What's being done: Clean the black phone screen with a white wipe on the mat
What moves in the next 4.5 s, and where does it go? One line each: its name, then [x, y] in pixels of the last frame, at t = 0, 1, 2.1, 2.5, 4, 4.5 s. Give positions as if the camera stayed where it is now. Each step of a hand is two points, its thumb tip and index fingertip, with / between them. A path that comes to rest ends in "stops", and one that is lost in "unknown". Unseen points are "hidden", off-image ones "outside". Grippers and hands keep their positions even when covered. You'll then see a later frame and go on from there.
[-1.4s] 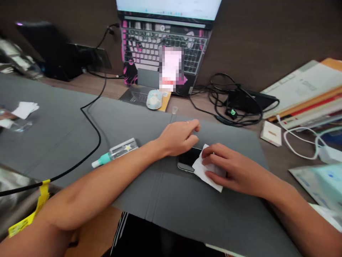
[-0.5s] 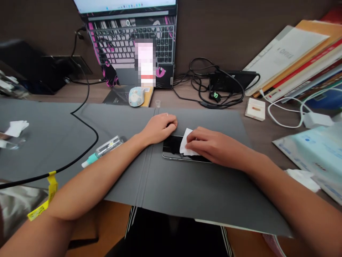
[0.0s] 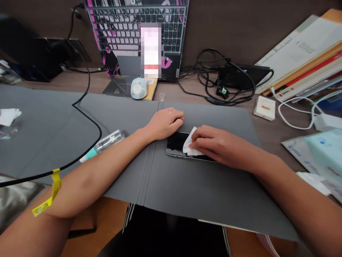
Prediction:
white wipe: [191, 143] [187, 138] [195, 146] [195, 146] [174, 142] [190, 139]
left hand: [179, 120]/[179, 126] [186, 118]/[178, 126] [185, 109]/[182, 127] [185, 108]/[183, 127] [189, 119]/[182, 121] [180, 116]/[182, 123]
right hand: [193, 147]/[191, 151] [191, 151]/[187, 144] [200, 151]/[195, 158] [198, 151]/[195, 155] [178, 163]/[171, 141] [191, 142]/[189, 146]

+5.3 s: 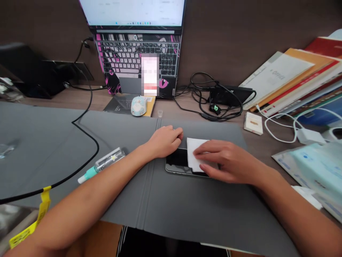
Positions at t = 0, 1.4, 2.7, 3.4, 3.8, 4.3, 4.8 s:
white wipe: [197, 154] [183, 162] [171, 164] [175, 168] [185, 167] [176, 164] [174, 159]
left hand: [176, 138]/[179, 140] [184, 140]/[181, 137] [178, 134]/[180, 145] stops
right hand: [200, 164]/[194, 163] [183, 184]/[179, 171] [176, 194]/[166, 163] [176, 190]/[173, 174] [180, 190]/[187, 182] [177, 188]/[173, 171] [175, 188]/[168, 161]

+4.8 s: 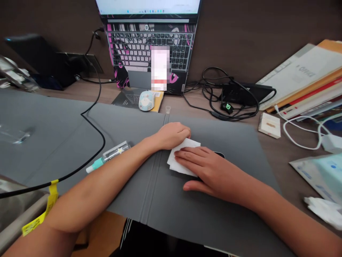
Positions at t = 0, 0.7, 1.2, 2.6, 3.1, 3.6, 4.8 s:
white wipe: [182, 157] [189, 158] [183, 157] [199, 153] [203, 155] [208, 162] [208, 171]
left hand: [186, 130]/[187, 141] [190, 131]/[188, 140] [194, 135]/[188, 137] [187, 131]/[191, 138] stops
right hand: [181, 187]/[175, 159] [187, 177]/[189, 170] [183, 179]/[177, 162] [204, 160]/[196, 162] [208, 159]/[203, 165] [205, 162]/[205, 171] [201, 180]/[204, 180]

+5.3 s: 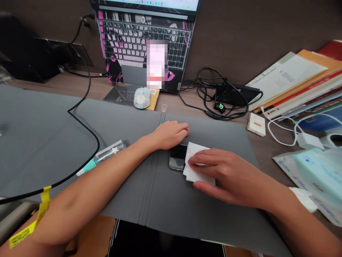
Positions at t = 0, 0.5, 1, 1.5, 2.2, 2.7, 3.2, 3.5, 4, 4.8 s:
white wipe: [196, 163] [194, 167] [182, 166] [188, 165] [200, 165] [212, 165] [207, 166] [215, 166] [211, 170] [212, 176]
left hand: [185, 131]/[187, 137] [186, 131]/[187, 137] [189, 143]/[188, 136] [186, 147]/[182, 143] [199, 173]/[205, 172] [205, 175]/[220, 170] [202, 174]/[213, 171] [208, 176]/[222, 171] [204, 174]/[217, 172] [209, 175]/[218, 171]
right hand: [197, 182]/[197, 179] [192, 184]/[190, 176] [184, 200]/[176, 163] [199, 153]/[191, 149] [220, 156]/[224, 155] [218, 143]/[221, 152] [216, 142]/[222, 151] [216, 142]/[222, 151] [220, 152]/[226, 156] [223, 180]/[220, 156]

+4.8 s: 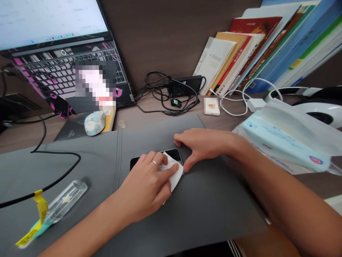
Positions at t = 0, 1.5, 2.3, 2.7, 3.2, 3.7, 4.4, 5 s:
white wipe: [172, 172] [170, 168] [167, 167] [139, 156] [126, 157] [125, 151] [125, 154] [122, 164]
left hand: [166, 174]/[178, 164] [182, 193]/[178, 158] [194, 220]/[186, 164] [161, 184]/[155, 149] [145, 188]/[142, 148] [131, 167]/[137, 146] [122, 159]/[130, 145] [116, 153]/[120, 150]
right hand: [183, 172]/[180, 148] [164, 135]/[179, 140] [163, 134]/[180, 141] [161, 172]/[162, 171] unknown

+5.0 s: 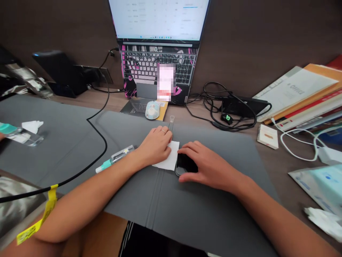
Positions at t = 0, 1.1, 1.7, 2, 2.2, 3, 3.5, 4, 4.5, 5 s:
white wipe: [168, 156] [172, 160] [173, 159] [176, 154] [177, 153] [170, 158] [182, 160] [187, 164] [228, 176] [186, 175]
clear glass screen protector: hidden [188, 165] [198, 164] [217, 141] [217, 143] [229, 144] [221, 145] [212, 144] stops
left hand: [167, 144]/[169, 143] [182, 188]/[188, 146] [185, 189]/[192, 143] [190, 178]/[193, 138] [194, 172]/[193, 137] [172, 148]/[177, 145] [178, 143]/[176, 145] [194, 191]/[204, 162] [247, 228]/[242, 178] [195, 206]/[205, 170]
right hand: [178, 176]/[176, 155] [176, 180]/[179, 156] [185, 173]/[186, 151] [229, 157]/[238, 109] [237, 151]/[240, 107] [239, 149]/[244, 120] [234, 154]/[233, 126] [229, 150]/[224, 144] [233, 149]/[227, 154] [228, 153]/[227, 161]

